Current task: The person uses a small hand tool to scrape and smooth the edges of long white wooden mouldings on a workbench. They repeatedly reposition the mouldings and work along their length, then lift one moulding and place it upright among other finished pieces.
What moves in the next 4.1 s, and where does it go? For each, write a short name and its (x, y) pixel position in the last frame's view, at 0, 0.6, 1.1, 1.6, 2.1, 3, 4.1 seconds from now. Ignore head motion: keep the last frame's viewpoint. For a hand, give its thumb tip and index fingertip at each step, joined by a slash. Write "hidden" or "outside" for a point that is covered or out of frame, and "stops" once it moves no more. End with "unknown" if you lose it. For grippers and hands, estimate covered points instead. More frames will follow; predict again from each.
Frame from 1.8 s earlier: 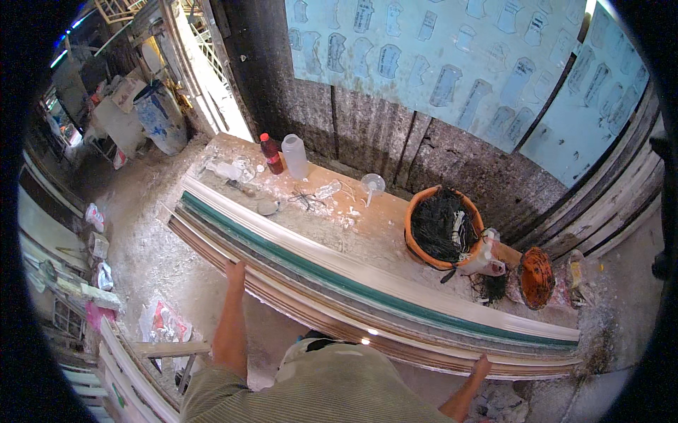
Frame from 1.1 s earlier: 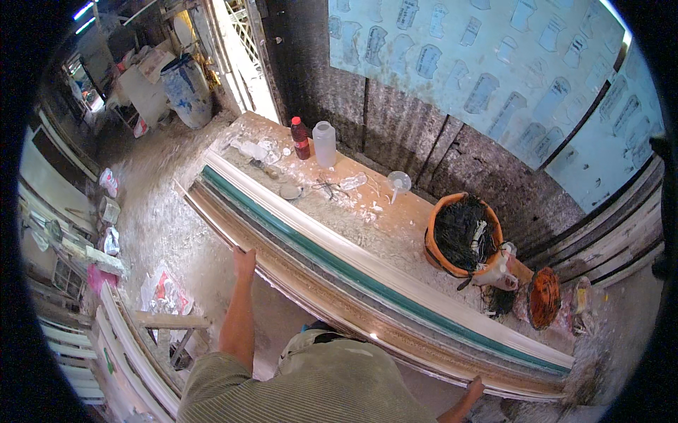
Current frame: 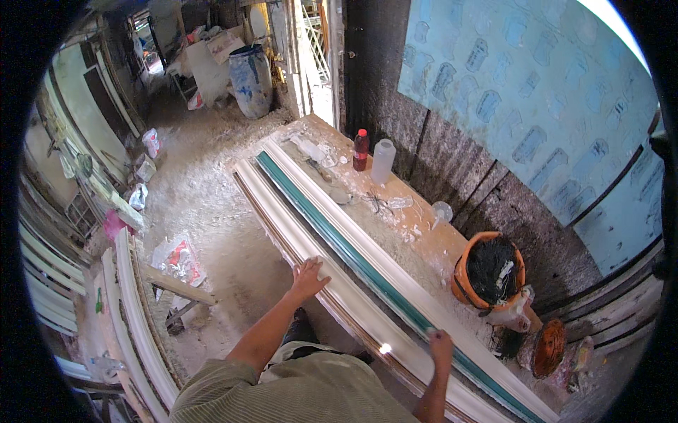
long white moulding: (379, 327) (375, 307) (360, 312) (346, 305) (357, 309) (349, 296) (343, 295)
small metal scraper: (317, 168) (317, 168) (317, 168) (317, 168) (317, 168) (326, 177) (402, 198)
left hand: (329, 280)/(320, 264) (247, 250)/(248, 246) (230, 203)/(232, 203) (247, 176)/(245, 172) (251, 173)/(254, 172) (247, 173)/(250, 170) (251, 209)/(254, 194)
right hand: (429, 335)/(433, 335) (300, 262)/(311, 246) (295, 253)/(307, 239) (298, 261)/(312, 238) (303, 260)/(317, 238) (330, 185)/(336, 182) (399, 203)/(404, 207)

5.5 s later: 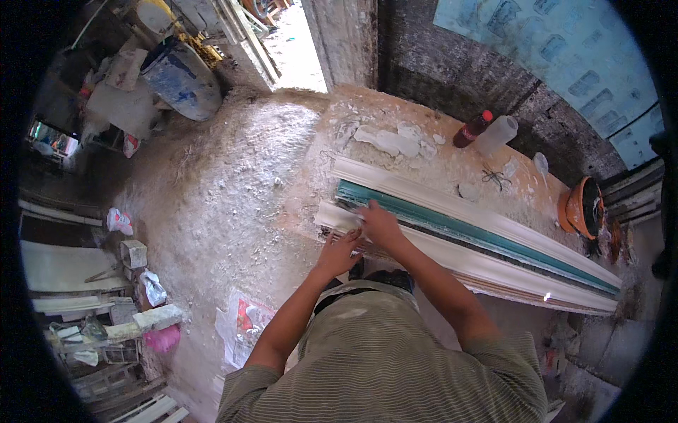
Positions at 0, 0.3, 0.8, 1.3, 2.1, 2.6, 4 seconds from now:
small metal scraper: (354, 209) (333, 202) (514, 267) (528, 273) (578, 291) (593, 299) (617, 304)
left hand: (360, 256)/(361, 240) (356, 256)/(356, 241) (378, 261)/(385, 243) (458, 288)/(464, 268) (547, 301)/(557, 287) (577, 298)/(586, 285) (600, 302)/(605, 292)
right hand: (363, 222)/(361, 213) (348, 215)/(346, 207) (510, 274)/(510, 273) (528, 281)/(528, 279) (574, 299)/(574, 297) (590, 307)/(590, 304) (614, 311)/(614, 307)

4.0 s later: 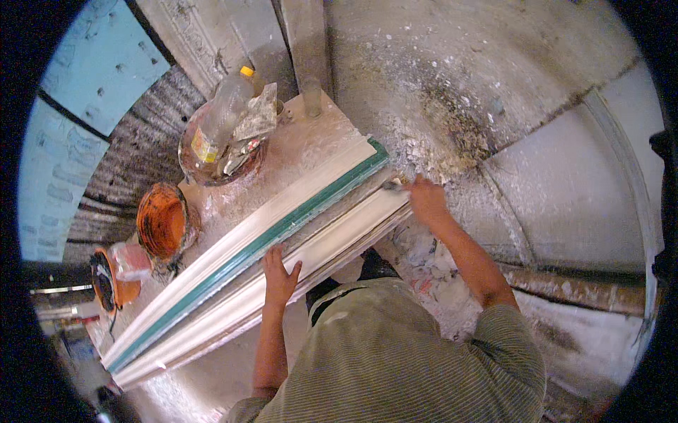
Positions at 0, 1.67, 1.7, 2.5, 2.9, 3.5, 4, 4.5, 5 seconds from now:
small metal scraper: (398, 186) (367, 228) (360, 232) (207, 319) (262, 296) (260, 304) (239, 312) (294, 283) (298, 285)
left hand: (298, 264)/(283, 247) (331, 307)/(320, 303) (334, 305)/(322, 301) (282, 311)/(270, 314) (245, 317)/(238, 322) (243, 318)/(242, 319) (242, 337)/(236, 340) (276, 303)/(271, 303) (280, 292)/(283, 290)
right hand: (414, 197)/(408, 190) (387, 224)/(378, 219) (378, 230)/(368, 224) (222, 318)/(213, 313) (276, 295)/(267, 289) (268, 305)/(262, 299) (252, 307)/(244, 304) (307, 283)/(298, 276) (313, 285)/(303, 278)

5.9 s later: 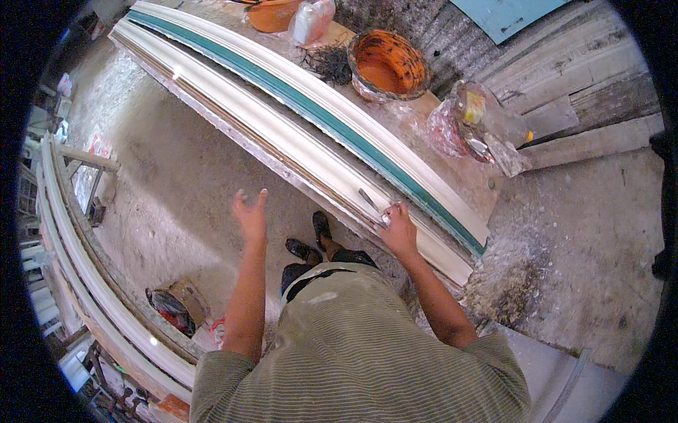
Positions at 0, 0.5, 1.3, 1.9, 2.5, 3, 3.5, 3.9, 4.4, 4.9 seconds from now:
small metal scraper: (374, 206) (383, 216) (387, 234) (383, 229) (385, 227) (323, 178) (299, 145) (288, 147) (202, 91) (158, 57)
left hand: (257, 191)/(253, 193) (366, 216)/(364, 217) (365, 215)/(363, 216) (364, 216)/(362, 218) (277, 218)/(277, 215) (210, 308)/(209, 307) (221, 308)/(221, 308) (204, 257)/(207, 258) (195, 140)/(196, 140) (160, 83)/(163, 83)
right hand: (378, 226)/(387, 212) (382, 233)/(392, 222) (390, 249)/(399, 243) (391, 242)/(392, 231) (390, 240)/(393, 229) (333, 191)/(334, 180) (309, 157)/(307, 144) (298, 158)/(297, 146) (206, 98)/(209, 91) (161, 61)/(164, 56)

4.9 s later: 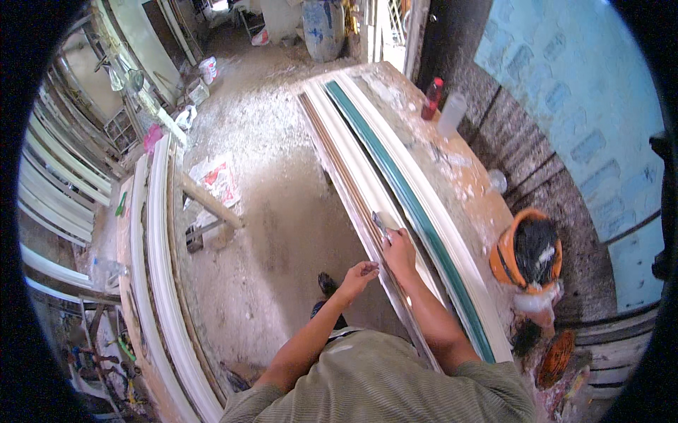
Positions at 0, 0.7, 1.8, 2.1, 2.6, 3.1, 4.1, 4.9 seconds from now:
small metal scraper: (381, 227) (322, 118) (351, 82) (402, 146) (478, 276) (514, 381) (522, 413) outside
left hand: (378, 272)/(377, 267) (291, 174)/(293, 177) (295, 135)/(297, 138) (306, 155)/(309, 158) (367, 238)/(373, 237) (420, 309)/(422, 305) (504, 387)/(497, 367) (362, 402)/(357, 395)
right hand: (386, 241)/(390, 232) (324, 125)/(327, 121) (349, 89)/(349, 90) (399, 157)/(401, 158) (475, 292)/(476, 289) (507, 391)/(510, 387) (518, 422)/(523, 414) outside

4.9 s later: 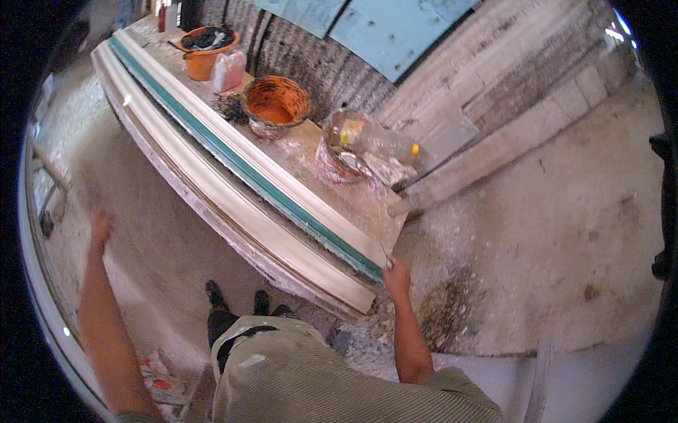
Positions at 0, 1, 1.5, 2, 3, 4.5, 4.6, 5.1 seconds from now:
small metal scraper: (387, 257) (393, 278) (303, 202) (204, 118) (130, 52) (137, 32) stops
left hand: (111, 210)/(112, 213) (181, 322)/(181, 322) (167, 289)/(168, 291) (129, 191)/(131, 192) (108, 77)/(110, 79) (83, 121)/(85, 120) (83, 120)/(87, 119) (92, 136)/(94, 137)
right hand: (385, 267)/(387, 256) (399, 289)/(395, 281) (313, 212)/(310, 207) (209, 125)/(211, 122) (130, 56)/(133, 55) (115, 73)/(121, 70) (111, 81)/(117, 79) (96, 144)/(100, 148)

